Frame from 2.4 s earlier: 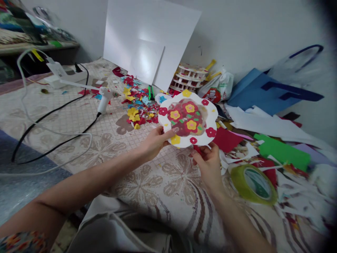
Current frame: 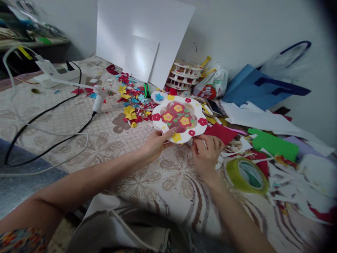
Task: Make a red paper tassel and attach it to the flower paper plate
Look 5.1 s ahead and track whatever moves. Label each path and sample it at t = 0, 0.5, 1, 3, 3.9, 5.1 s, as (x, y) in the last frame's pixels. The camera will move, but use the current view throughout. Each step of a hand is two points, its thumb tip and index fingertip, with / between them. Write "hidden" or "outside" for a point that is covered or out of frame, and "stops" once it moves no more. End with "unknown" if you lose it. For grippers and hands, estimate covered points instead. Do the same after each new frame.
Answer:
flower paper plate with red tassel: (179, 119) (180, 118) (177, 115) (175, 117) (176, 122) (172, 122)
left hand: (175, 130)/(177, 129) (174, 129)/(177, 129) (171, 126)/(174, 125) (163, 120)/(164, 119) (163, 125)/(166, 121) (158, 124)/(160, 121)
right hand: (196, 141)/(193, 142) (197, 141)/(194, 140) (197, 143)/(197, 138) (209, 105)/(215, 104) (208, 108)/(214, 104) (215, 112)/(218, 118)

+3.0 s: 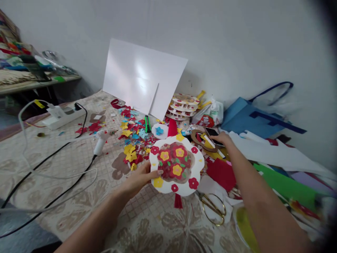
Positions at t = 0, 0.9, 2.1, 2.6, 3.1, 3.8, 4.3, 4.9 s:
flower paper plate with red tassel: (176, 165) (178, 172) (173, 168) (174, 167) (173, 167) (173, 166) (173, 167) (174, 186)
smartphone: (213, 135) (211, 137) (210, 145) stops
left hand: (165, 172)/(165, 165) (164, 179)/(168, 167) (159, 175)/(161, 164) (161, 175)/(162, 163) (159, 176)/(161, 165) (159, 174)/(161, 165) (158, 174)/(160, 164) (159, 184)/(163, 173)
right hand: (209, 136)/(215, 134) (208, 139)/(214, 134) (216, 147)/(220, 152) (209, 150)/(213, 155) (209, 152)/(213, 156) (226, 148)/(228, 153) (220, 179)/(218, 180) (217, 178)/(214, 176)

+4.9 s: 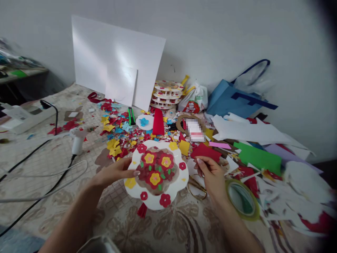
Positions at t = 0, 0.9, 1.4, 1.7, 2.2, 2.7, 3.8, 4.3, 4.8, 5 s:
flower paper plate with red tassel: (157, 174) (158, 182) (157, 187) (152, 191) (151, 194) stops
left hand: (141, 174)/(148, 163) (140, 179)/(152, 163) (142, 181)/(152, 172) (138, 188)/(146, 179) (161, 176)/(164, 174) (181, 178)/(185, 179) (182, 182)/(183, 184) (178, 184)/(180, 189) (183, 183)/(183, 185) (183, 182)/(183, 184)
right hand: (198, 160)/(196, 158) (200, 162)/(192, 162) (200, 164)/(198, 164) (199, 166)/(198, 165) (194, 177)/(194, 174) (189, 179)/(187, 176) (186, 180)/(184, 176) (185, 186)/(182, 182) (186, 183)/(186, 181) (186, 181)/(185, 178)

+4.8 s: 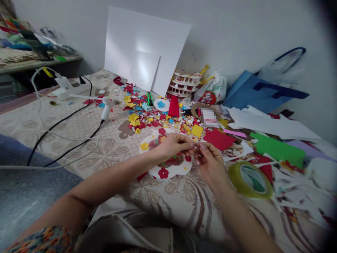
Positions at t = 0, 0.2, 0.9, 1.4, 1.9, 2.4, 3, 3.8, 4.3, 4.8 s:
left hand: (197, 145)/(196, 148) (197, 146)/(197, 148) (195, 147)/(195, 151) (197, 146)/(198, 148) (192, 147)/(194, 150) (196, 146)/(196, 149) (196, 148)/(195, 151) (196, 143)/(191, 146) (147, 133)/(142, 128) (149, 142)/(146, 142)
right hand: (200, 146)/(199, 146) (200, 145)/(198, 145) (199, 148)/(196, 146) (200, 145)/(198, 144) (199, 149)/(196, 146) (199, 146)/(197, 145) (201, 147)/(199, 146) (206, 144)/(204, 145) (201, 144)/(197, 145) (192, 150)/(191, 155)

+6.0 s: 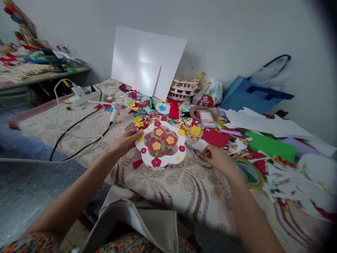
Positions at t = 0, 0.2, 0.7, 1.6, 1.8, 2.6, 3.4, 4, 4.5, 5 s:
flower paper plate with red tassel: (161, 143) (161, 143) (162, 146) (165, 148) (165, 148) (162, 142) (164, 142) (162, 142) (167, 149) (165, 151)
gold-handled scissors: (200, 154) (200, 153) (202, 144) (204, 147) (205, 147) (201, 164) (202, 170) (209, 148) (200, 149) (210, 152)
left hand: (146, 133)/(142, 135) (146, 134)/(142, 135) (145, 135)/(144, 136) (148, 138)/(146, 138) (148, 137)/(146, 138) (143, 134)/(141, 134) (144, 135)/(142, 133) (144, 134)/(142, 134) (147, 137)/(148, 134) (145, 140)/(150, 133)
right hand: (201, 155)/(205, 155) (201, 154)/(205, 156) (194, 146)/(197, 150) (193, 149)/(193, 149) (194, 148)/(194, 149) (197, 166)/(196, 174) (197, 171)/(197, 181) (201, 148)/(199, 156) (192, 152)/(195, 157) (203, 158)/(206, 158)

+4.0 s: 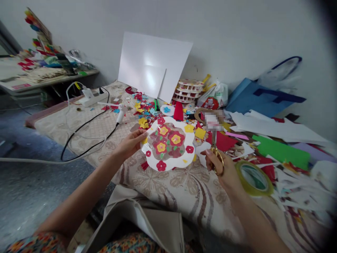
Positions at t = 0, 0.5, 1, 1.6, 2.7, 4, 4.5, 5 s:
flower paper plate with red tassel: (168, 143) (174, 150) (172, 153) (172, 155) (171, 158) hidden (165, 131) (170, 126)
gold-handled scissors: (215, 150) (206, 151) (217, 155) (215, 159) (223, 159) (209, 168) (203, 171) (207, 175)
left hand: (149, 135)/(147, 135) (153, 138)/(153, 135) (151, 141)/(155, 134) (152, 143)/(156, 135) (151, 146)/(157, 136) unknown
right hand: (207, 151)/(205, 159) (197, 154)/(200, 160) (209, 160)/(212, 161) (209, 169)/(223, 168) (220, 163)/(232, 165) (211, 172)/(213, 173) (209, 176)/(209, 176) (229, 161)/(230, 165)

